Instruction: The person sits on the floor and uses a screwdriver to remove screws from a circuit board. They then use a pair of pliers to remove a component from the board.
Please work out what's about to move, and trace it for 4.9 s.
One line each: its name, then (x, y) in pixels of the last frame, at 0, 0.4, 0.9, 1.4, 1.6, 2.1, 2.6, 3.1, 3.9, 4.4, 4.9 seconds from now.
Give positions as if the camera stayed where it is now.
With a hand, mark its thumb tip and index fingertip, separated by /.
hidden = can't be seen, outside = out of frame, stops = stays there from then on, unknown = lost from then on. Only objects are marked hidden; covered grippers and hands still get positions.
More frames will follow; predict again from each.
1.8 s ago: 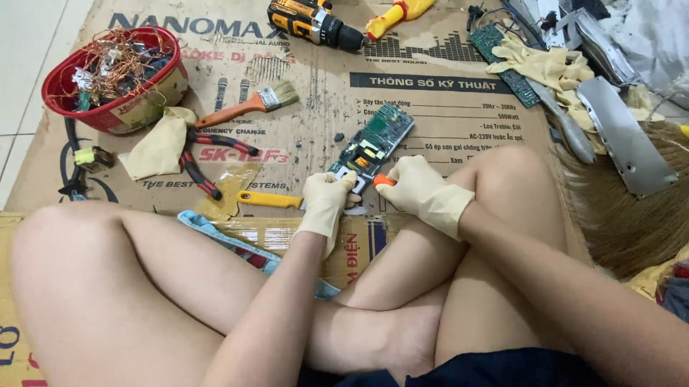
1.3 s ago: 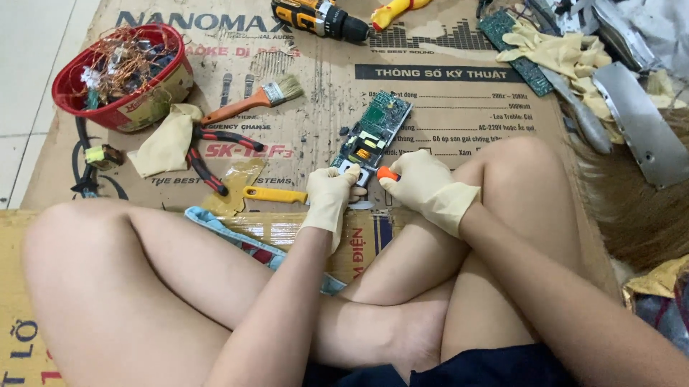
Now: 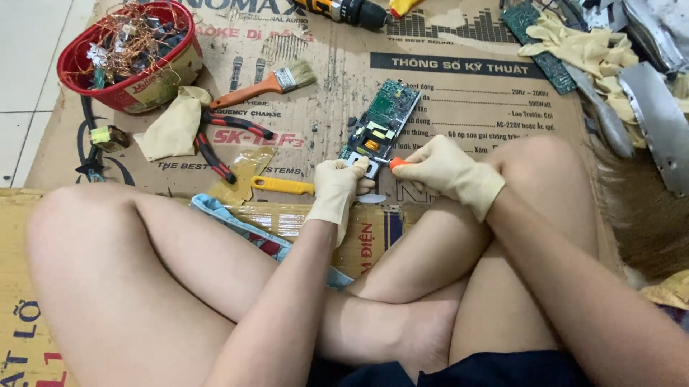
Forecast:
green circuit board with yellow transformer: (380, 126) (391, 135) (389, 134) (394, 132) (400, 128) (413, 137) (412, 137) (415, 138) (411, 141) (410, 139) (421, 135)
orange and blue screwdriver: (397, 164) (403, 169) (404, 169) (413, 156) (413, 164) (434, 170) (427, 170) (424, 173) (408, 187) (403, 179) (421, 178)
left hand: (363, 160)/(360, 172) (367, 164)/(360, 175) (367, 165)/(361, 178) (371, 163)/(364, 174) (375, 165)/(367, 176) (384, 172)/(379, 178) (384, 173)/(379, 177) (384, 175)/(379, 181) (386, 181)/(376, 188) (383, 177)/(377, 183) (395, 177)/(375, 184)
right hand: (396, 172)/(399, 173) (402, 180)/(405, 171) (402, 160)/(411, 176) (417, 160)/(417, 168) (416, 173)/(419, 172) (435, 174)/(447, 178) (431, 175)/(446, 179) (428, 182)/(433, 181) (409, 195)/(422, 196) (411, 190)/(421, 200) (424, 179)/(429, 188)

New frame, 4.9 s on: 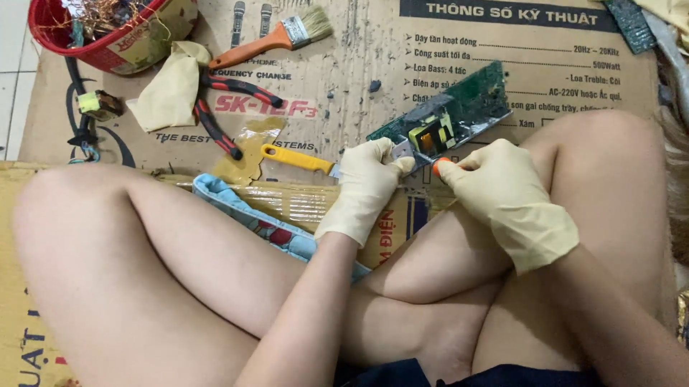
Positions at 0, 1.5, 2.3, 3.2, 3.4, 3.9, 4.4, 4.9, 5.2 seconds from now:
green circuit board with yellow transformer: (444, 116) (434, 111) (425, 119) (428, 122) (438, 119) (442, 120) (437, 102) (435, 110) (435, 112)
orange and blue screwdriver: (441, 166) (431, 147) (412, 143) (409, 147) (423, 156) (430, 163) (413, 134) (410, 146) (412, 150)
left hand: (412, 162)/(389, 170) (400, 158)/(388, 158) (395, 157)/(383, 166) (397, 156)/(382, 166) (400, 164)/(388, 170) (398, 159)/(386, 166) (392, 148)/(381, 156) (396, 151)/(389, 154) (394, 148)/(388, 163)
right hand: (444, 168)/(450, 177) (435, 144)/(445, 157) (411, 151)/(427, 152) (402, 149)/(415, 160) (417, 161)/(428, 167) (434, 171)/(444, 178) (416, 138)/(429, 149) (403, 145)/(420, 155) (405, 154)/(425, 165)

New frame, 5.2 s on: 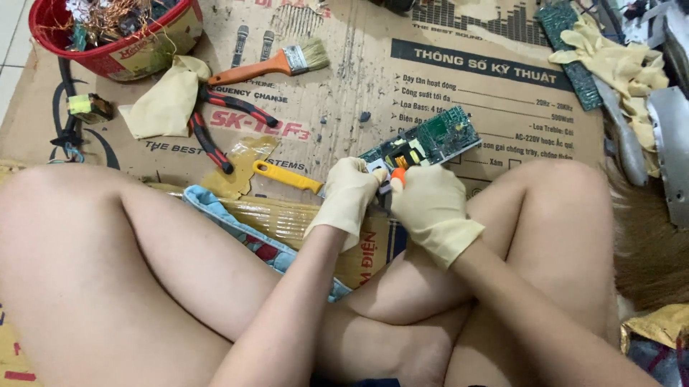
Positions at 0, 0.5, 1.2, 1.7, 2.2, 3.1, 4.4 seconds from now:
green circuit board with yellow transformer: (422, 143) (422, 143) (427, 142) (402, 152) (428, 139) (433, 108) (388, 176)
orange and blue screwdriver: (397, 175) (405, 166) (455, 151) (441, 145) (493, 137) (471, 141) (456, 182)
left hand: (380, 172)/(373, 185) (384, 175)/(376, 189) (382, 159)/(372, 158) (345, 135)/(338, 142) (433, 171)/(393, 111) (423, 89)/(415, 104) (320, 143)/(358, 136)
right hand: (391, 179)/(408, 190) (403, 170)/(412, 178) (458, 162)/(464, 162) (461, 148)/(463, 153) (488, 144)/(486, 155) (411, 164)/(437, 149) (449, 152)/(440, 180)

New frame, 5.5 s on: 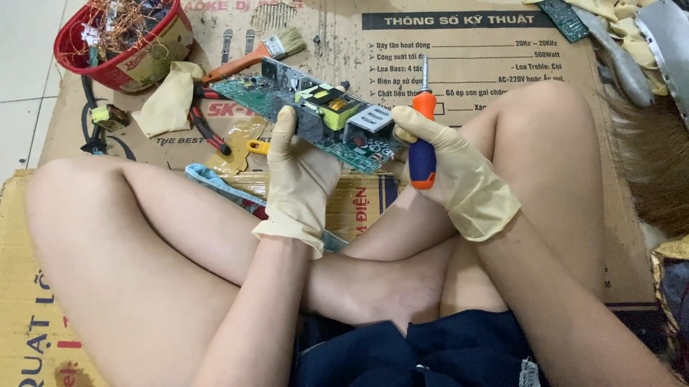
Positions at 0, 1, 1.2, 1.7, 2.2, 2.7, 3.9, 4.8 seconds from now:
green circuit board with yellow transformer: (312, 113) (261, 136) (264, 134) (300, 129) (329, 123) (232, 87) (223, 33) (224, 78)
orange and blue screwdriver: (423, 120) (422, 122) (422, 122) (423, 124) (413, 131) (419, 94) outside outside
left hand: (292, 112)/(311, 95) (252, 132)/(300, 96) (266, 130)/(303, 95) (279, 128)/(326, 101) (303, 124)/(319, 115) (271, 90)/(262, 100) (247, 52)/(248, 58) (255, 80)/(248, 93)
right hand: (401, 112)/(403, 120) (395, 122)/(374, 127) (393, 122)/(375, 128) (392, 127)/(373, 131) (390, 127)/(379, 145) (396, 106)/(423, 101) outside outside

